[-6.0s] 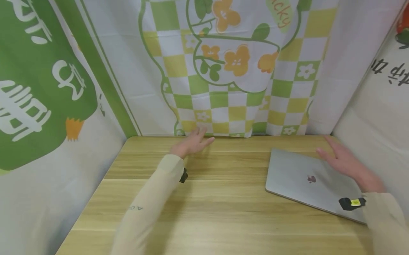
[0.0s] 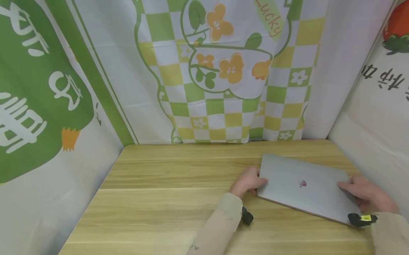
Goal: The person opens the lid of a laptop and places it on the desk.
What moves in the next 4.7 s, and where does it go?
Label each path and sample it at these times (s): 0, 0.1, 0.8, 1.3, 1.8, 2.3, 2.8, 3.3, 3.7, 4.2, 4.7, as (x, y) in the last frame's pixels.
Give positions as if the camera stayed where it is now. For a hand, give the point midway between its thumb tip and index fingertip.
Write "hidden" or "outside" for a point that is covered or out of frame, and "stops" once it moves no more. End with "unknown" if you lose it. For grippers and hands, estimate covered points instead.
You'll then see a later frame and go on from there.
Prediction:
silver laptop: (307, 187) (306, 187) (302, 187) (300, 186) (296, 185) (291, 183) (287, 183) (284, 182) (281, 183) (276, 182) (273, 183)
left hand: (257, 181) (257, 181) (253, 179) (251, 178) (248, 177) (244, 175) (241, 175) (238, 177) (235, 178) (231, 177) (228, 178)
right hand: (335, 185) (334, 185) (330, 184) (326, 183) (323, 183) (318, 181) (313, 180) (310, 179) (307, 179) (302, 180) (300, 179)

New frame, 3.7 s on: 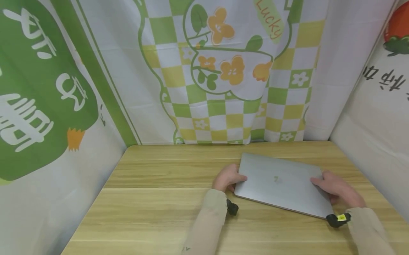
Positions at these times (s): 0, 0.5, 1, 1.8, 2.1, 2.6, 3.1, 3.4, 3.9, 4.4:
silver laptop: (282, 183) (277, 183) (275, 184) (269, 184) (265, 184) (261, 184) (258, 184) (256, 184) (253, 184) (251, 185)
left hand: (237, 178) (232, 178) (230, 178) (224, 180) (220, 181) (216, 181) (214, 181) (212, 183) (209, 185) (207, 185)
right hand: (308, 180) (303, 180) (301, 179) (294, 179) (290, 178) (286, 177) (283, 176) (282, 176) (278, 177) (276, 175)

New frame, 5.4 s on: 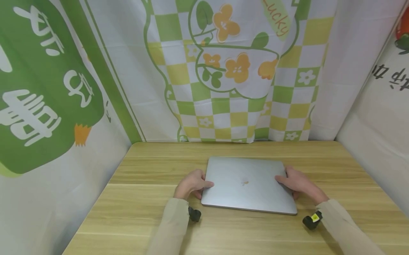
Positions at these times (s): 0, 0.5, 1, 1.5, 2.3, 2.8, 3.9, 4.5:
silver laptop: (247, 184) (244, 184) (240, 185) (238, 187) stops
left hand: (203, 183) (200, 184) (196, 186) (194, 187) (192, 191) (192, 191) (191, 190) (190, 187)
right hand: (273, 175) (269, 174) (266, 176) (264, 177) (263, 179) (265, 177) (249, 184) (233, 193)

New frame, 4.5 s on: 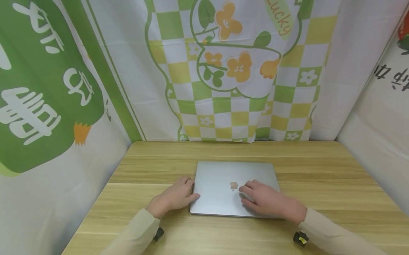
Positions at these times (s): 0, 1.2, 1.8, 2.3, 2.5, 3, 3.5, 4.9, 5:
left hand: (191, 186) (191, 192) (190, 196) unknown
right hand: (234, 193) (223, 208) (223, 206) (223, 207) (223, 206) (224, 206) stops

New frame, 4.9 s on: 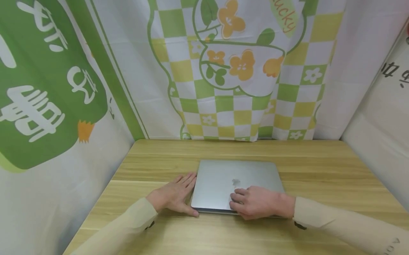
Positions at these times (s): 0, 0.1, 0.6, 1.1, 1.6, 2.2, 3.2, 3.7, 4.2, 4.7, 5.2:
silver laptop: (239, 187) (239, 187) (239, 187) (239, 187) (240, 187) (239, 188) (240, 187) (240, 186) (241, 185) (240, 181) (240, 178)
right hand: (228, 205) (228, 204) (230, 202) (230, 199) (232, 192) (234, 187) (237, 178) (236, 173) (237, 161) (235, 152) (237, 146)

